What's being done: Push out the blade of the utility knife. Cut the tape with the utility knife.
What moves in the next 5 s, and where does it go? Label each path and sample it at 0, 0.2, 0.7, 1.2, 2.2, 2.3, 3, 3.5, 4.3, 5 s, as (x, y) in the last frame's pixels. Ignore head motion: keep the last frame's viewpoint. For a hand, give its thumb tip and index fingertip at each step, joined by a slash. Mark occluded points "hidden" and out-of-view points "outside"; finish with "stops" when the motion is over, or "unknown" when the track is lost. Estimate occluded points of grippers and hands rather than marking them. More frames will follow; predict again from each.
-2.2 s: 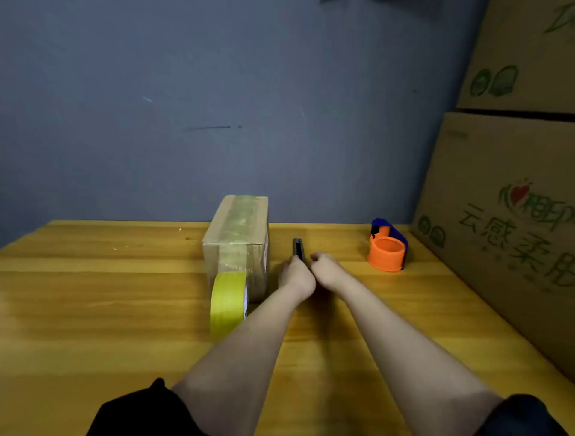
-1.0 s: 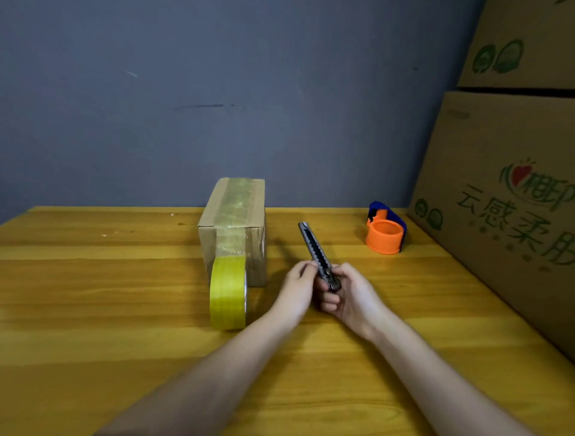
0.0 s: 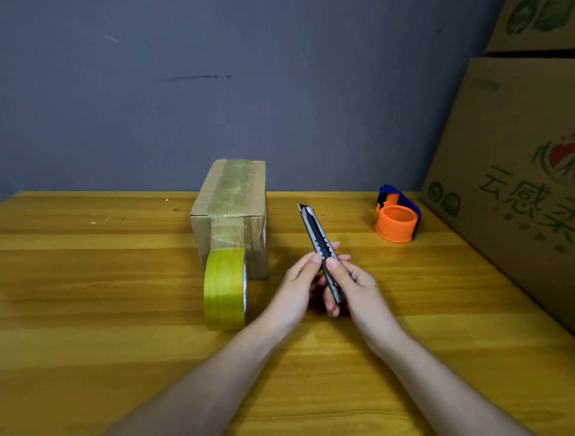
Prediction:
black and silver utility knife: (322, 254) (321, 264) (315, 264) (325, 269) (326, 266) (328, 268) (297, 252) (279, 263) (261, 258) (268, 255)
left hand: (322, 251)/(341, 243) (314, 251)/(335, 241) (302, 244)/(324, 230) (314, 249)/(337, 239) (316, 251)/(335, 238) (319, 252)/(337, 245) (209, 233)/(209, 213) (217, 253)/(201, 193) (229, 263)/(205, 203) (228, 263)/(203, 202)
right hand: (327, 257)/(320, 278) (317, 266)/(305, 267) (316, 265)/(302, 275) (320, 264)/(310, 275) (321, 260)/(312, 272) (323, 260)/(310, 268) (296, 241)/(280, 249) (281, 251)/(264, 258) (276, 271)/(277, 252) (312, 271)/(290, 249)

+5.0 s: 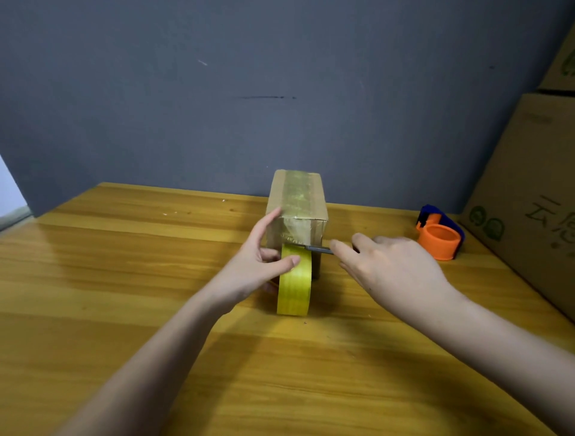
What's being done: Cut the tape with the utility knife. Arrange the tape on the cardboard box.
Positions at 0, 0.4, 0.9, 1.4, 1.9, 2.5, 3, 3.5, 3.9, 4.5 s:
black and silver utility knife: (338, 253) (349, 252) (367, 254) (406, 275) (433, 293) (431, 295) (432, 295) (436, 304) (440, 312) (440, 312)
yellowish tape roll: (295, 280) (294, 280) (295, 281) (360, 285) (369, 282) (373, 280) (378, 281) (386, 284) stops
left hand: (301, 256)/(281, 204) (300, 258)/(281, 204) (298, 260)/(278, 205) (369, 291)/(367, 232) (407, 299)/(406, 270) (393, 323)/(396, 300) (407, 301)/(409, 280) (301, 216)/(279, 186) (280, 211)/(284, 187) (275, 219)/(283, 204)
right hand: (367, 273)/(351, 251) (374, 271)/(360, 252) (366, 264)/(365, 252) (398, 266)/(392, 264) (425, 294)/(428, 279) (425, 292)/(436, 288) (423, 290)/(432, 286) (350, 225)/(349, 206) (321, 209)/(313, 191) (321, 246)/(320, 232)

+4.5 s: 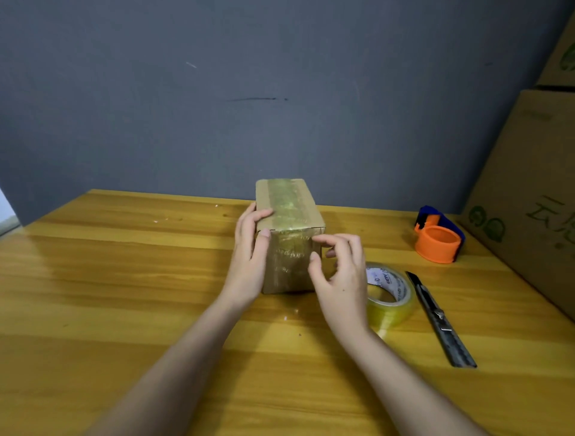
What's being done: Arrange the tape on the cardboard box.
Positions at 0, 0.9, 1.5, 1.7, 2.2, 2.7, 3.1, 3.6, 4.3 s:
left hand: (266, 226)/(274, 210) (286, 229)/(276, 210) (291, 240)/(282, 210) (291, 245)/(282, 210) (292, 259)/(282, 211) (282, 245)/(284, 213) (286, 252)/(284, 212) (278, 247)/(283, 213) (291, 248)/(282, 212)
right hand: (316, 254)/(314, 239) (303, 228)/(320, 202) (299, 240)/(305, 214) (299, 246)/(305, 213) (296, 243)/(306, 214) (288, 253)/(309, 214) (287, 236)/(308, 215) (286, 251)/(308, 215) (290, 253)/(309, 215)

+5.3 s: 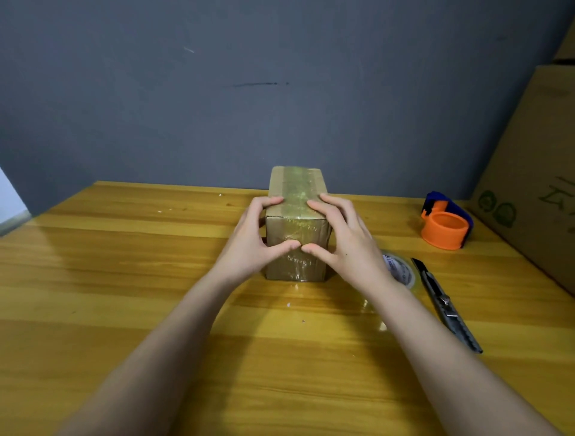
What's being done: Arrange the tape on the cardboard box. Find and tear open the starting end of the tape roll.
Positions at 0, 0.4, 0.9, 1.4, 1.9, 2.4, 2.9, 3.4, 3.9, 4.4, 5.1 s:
yellowish tape roll: (391, 279) (391, 279) (391, 279) (391, 279) (391, 279) (391, 279) (391, 279) (387, 277) (388, 266) (381, 264) (379, 263)
left hand: (302, 242)/(282, 198) (307, 214)/(282, 201) (307, 229)/(282, 199) (292, 220)/(284, 199) (294, 229)/(284, 198) (287, 246)/(281, 196) (339, 269)/(347, 252) (407, 302)/(391, 284) (387, 281)/(386, 254) (376, 259)/(394, 248) (372, 261)/(398, 258)
right hand: (303, 248)/(311, 199) (318, 215)/(310, 201) (312, 226)/(311, 199) (304, 222)/(310, 200) (298, 230)/(311, 202) (297, 250)/(311, 198) (380, 224)/(364, 217) (410, 247)/(402, 242) (379, 266)/(384, 226) (368, 281)/(386, 225) (362, 283)/(384, 228)

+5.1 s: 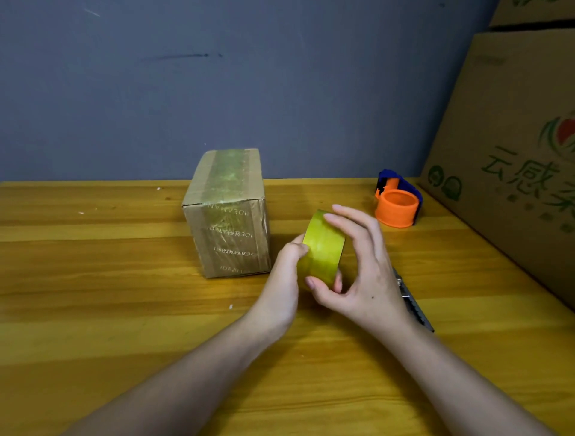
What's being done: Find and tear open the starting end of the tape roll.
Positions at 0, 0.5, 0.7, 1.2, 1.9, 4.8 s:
left hand: (313, 249)/(341, 243) (316, 254)/(342, 247) (317, 248)/(341, 245) (313, 252)/(343, 244) (314, 251)/(344, 245) (306, 245)/(319, 246)
right hand: (306, 275)/(326, 211) (308, 274)/(329, 212) (306, 275)/(328, 211) (308, 275)/(329, 212) (308, 275)/(329, 212) (308, 258)/(315, 227)

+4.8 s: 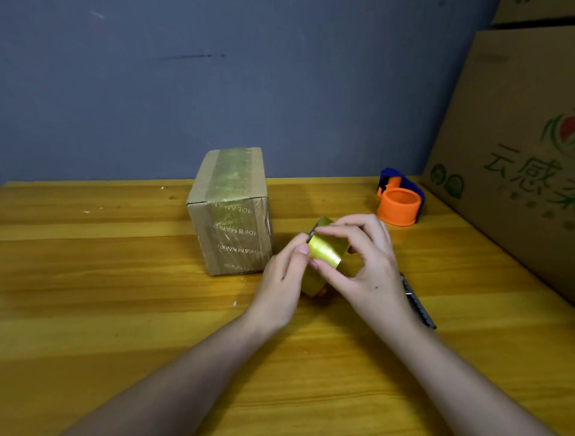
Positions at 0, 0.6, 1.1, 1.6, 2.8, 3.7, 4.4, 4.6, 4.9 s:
left hand: (309, 243)/(321, 244) (310, 244)/(324, 246) (310, 240)/(328, 257) (321, 243)/(320, 261) (325, 250)/(328, 256) (328, 242)/(330, 254) (335, 247)/(326, 242) (327, 236)/(329, 252) (332, 243)/(335, 254)
right hand: (311, 255)/(317, 225) (312, 258)/(326, 254) (327, 244)/(330, 236) (331, 242)/(333, 241) (331, 237)/(328, 223) (339, 232)/(343, 236) (341, 236)/(342, 237) (334, 237)/(332, 228) (337, 235)/(337, 229)

